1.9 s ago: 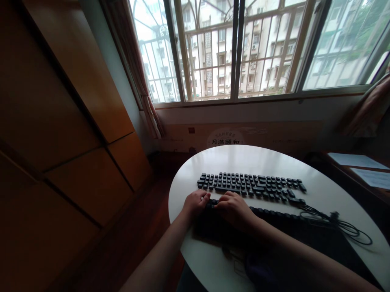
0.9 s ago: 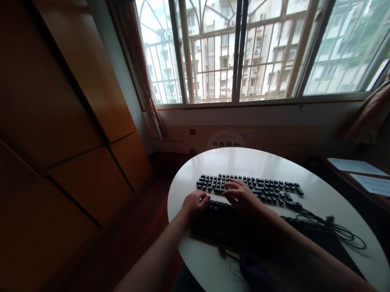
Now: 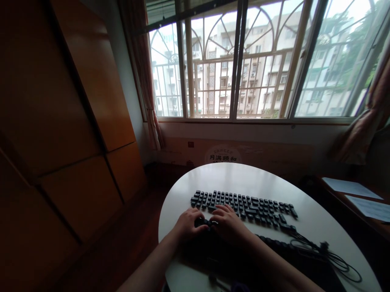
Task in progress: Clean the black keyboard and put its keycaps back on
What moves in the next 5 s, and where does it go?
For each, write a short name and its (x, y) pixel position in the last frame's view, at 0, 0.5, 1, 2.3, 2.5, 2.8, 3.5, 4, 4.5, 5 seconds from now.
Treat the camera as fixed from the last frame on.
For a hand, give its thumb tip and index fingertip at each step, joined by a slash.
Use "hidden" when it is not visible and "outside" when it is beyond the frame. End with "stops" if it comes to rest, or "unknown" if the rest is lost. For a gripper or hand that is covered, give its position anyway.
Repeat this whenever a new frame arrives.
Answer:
black keycap: (210, 193) (210, 193) (210, 193) (214, 183) (216, 201) (212, 227) (211, 224) (211, 224) hidden hidden
left hand: (208, 227)/(204, 221) (205, 220)/(204, 221) (199, 229)/(206, 226) (205, 237)/(210, 226) (205, 234)/(210, 227) (206, 235)/(211, 228) (205, 234)/(210, 229) (199, 231)/(206, 227) (210, 239)/(214, 227) (214, 240)/(215, 229)
right hand: (214, 227)/(209, 224) (214, 226)/(209, 222) (222, 202)/(217, 203) (217, 185)/(213, 183) (219, 203)/(216, 200) (219, 230)/(214, 225) (218, 229)/(211, 220) (218, 230)/(210, 221) (217, 228)/(208, 211) (224, 190)/(220, 189)

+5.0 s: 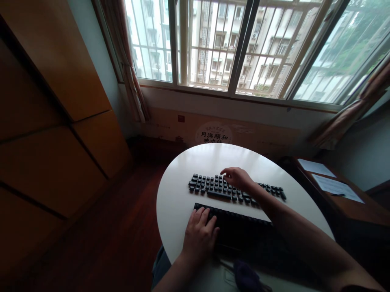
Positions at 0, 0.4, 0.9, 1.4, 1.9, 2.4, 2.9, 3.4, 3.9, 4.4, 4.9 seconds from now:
black keycap: (217, 176) (217, 176) (216, 176) (220, 181) (222, 215) (221, 213) (221, 212) hidden hidden hidden hidden
left hand: (216, 227)/(217, 217) (215, 228)/(217, 217) (213, 228)/(217, 222) (208, 225)/(213, 221) (212, 227)/(217, 222) (214, 227)/(218, 220) (214, 227)/(219, 218) (215, 229)/(221, 219) (220, 232)/(221, 218) stops
right hand: (225, 178)/(220, 176) (220, 176)/(216, 175) (219, 176)/(214, 175) (222, 183)/(218, 180) (227, 220)/(220, 215) (226, 220)/(218, 211) (227, 221)/(217, 207) (227, 221)/(217, 207) (226, 221)/(217, 205) (231, 225)/(216, 206) (233, 218)/(221, 204)

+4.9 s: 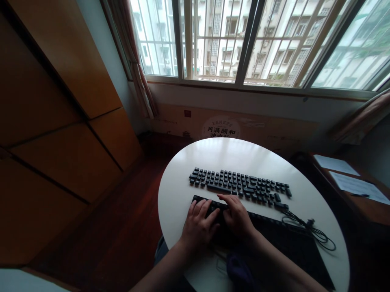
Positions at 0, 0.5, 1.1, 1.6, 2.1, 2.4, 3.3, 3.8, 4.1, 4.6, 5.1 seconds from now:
black keycap: (222, 171) hidden hidden (221, 171) (229, 192) (226, 208) (222, 210) stops
left hand: (218, 223)/(219, 210) (218, 224)/(218, 210) (218, 228)/(218, 211) (215, 226)/(214, 209) (215, 224)/(215, 210) (211, 220)/(214, 211) (210, 222)/(215, 217) stops
right hand: (229, 211)/(217, 196) (227, 177)/(223, 175) (223, 170)/(223, 168) (220, 169)/(220, 166) (228, 186)/(226, 187) (228, 210)/(225, 209) (225, 213)/(223, 213) stops

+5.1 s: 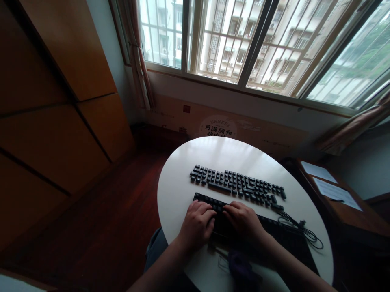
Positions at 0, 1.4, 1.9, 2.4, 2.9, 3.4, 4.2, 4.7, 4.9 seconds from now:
left hand: (213, 220)/(218, 215) (213, 220)/(217, 215) (213, 220)/(218, 214) (214, 220)/(218, 215) (214, 222)/(220, 214) (219, 219)/(224, 209) (210, 216)/(218, 219) (211, 217)/(214, 228) (212, 217)/(215, 228)
right hand: (226, 212)/(223, 211) (228, 211)/(225, 213) (230, 211)/(229, 208) (227, 211)/(223, 209) (240, 198)/(238, 197) (251, 198)/(248, 216) (246, 206)/(240, 203) (254, 215)/(253, 211) (254, 216)/(254, 212)

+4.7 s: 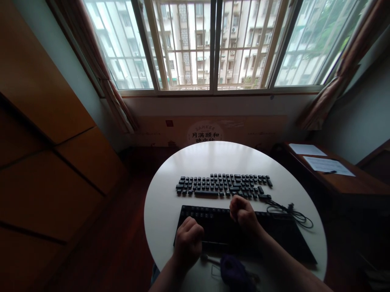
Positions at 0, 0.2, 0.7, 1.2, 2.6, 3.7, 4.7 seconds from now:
black keycap: (216, 174) (216, 174) (216, 174) (216, 174) hidden (206, 167) (216, 215)
left hand: (196, 230)/(200, 241) (196, 230)/(200, 241) (197, 229)/(202, 238) (196, 223)/(200, 225) (197, 229)/(200, 234) stops
right hand: (238, 215)/(236, 211) (237, 217)/(236, 213) (234, 200)/(233, 211) (241, 199)/(250, 219) (214, 174)/(211, 174) (206, 168)/(205, 168) (219, 219)/(215, 216)

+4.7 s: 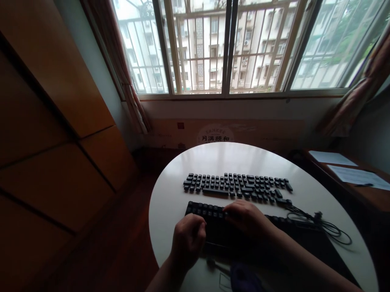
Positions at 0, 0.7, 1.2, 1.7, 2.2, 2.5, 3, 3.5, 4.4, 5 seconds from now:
black keycap: (225, 213) (228, 221) (227, 217) (227, 216) (227, 217) (231, 214) (230, 218) stops
left hand: (201, 223)/(205, 230) (199, 223)/(203, 231) (198, 221)/(202, 227) (200, 218)/(203, 224) (197, 216)/(201, 223) (191, 214)/(195, 219) (191, 213)/(194, 219) (190, 213)/(194, 220) (201, 224)/(204, 232) unknown
right hand: (228, 218)/(224, 215) (230, 219)/(229, 222) (231, 220)/(227, 219) (229, 217)/(230, 224) (229, 220)/(231, 225) (235, 212)/(233, 216) (243, 202)/(239, 203) (241, 202)/(237, 204) (234, 170)/(230, 170) (226, 174)/(224, 173)

